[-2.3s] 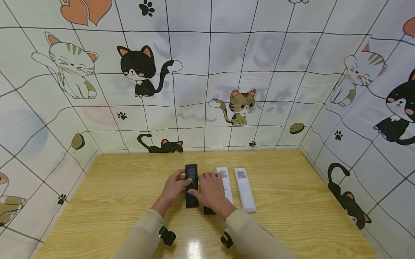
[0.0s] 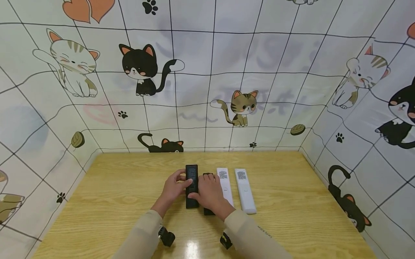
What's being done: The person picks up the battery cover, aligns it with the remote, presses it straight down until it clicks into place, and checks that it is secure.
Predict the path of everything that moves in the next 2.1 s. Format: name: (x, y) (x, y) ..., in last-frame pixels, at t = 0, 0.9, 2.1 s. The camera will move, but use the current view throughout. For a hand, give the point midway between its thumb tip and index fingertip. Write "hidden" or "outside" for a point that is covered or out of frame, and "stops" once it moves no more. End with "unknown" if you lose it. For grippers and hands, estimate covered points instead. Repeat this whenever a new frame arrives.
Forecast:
right hand: (196, 187) (196, 186) (206, 188)

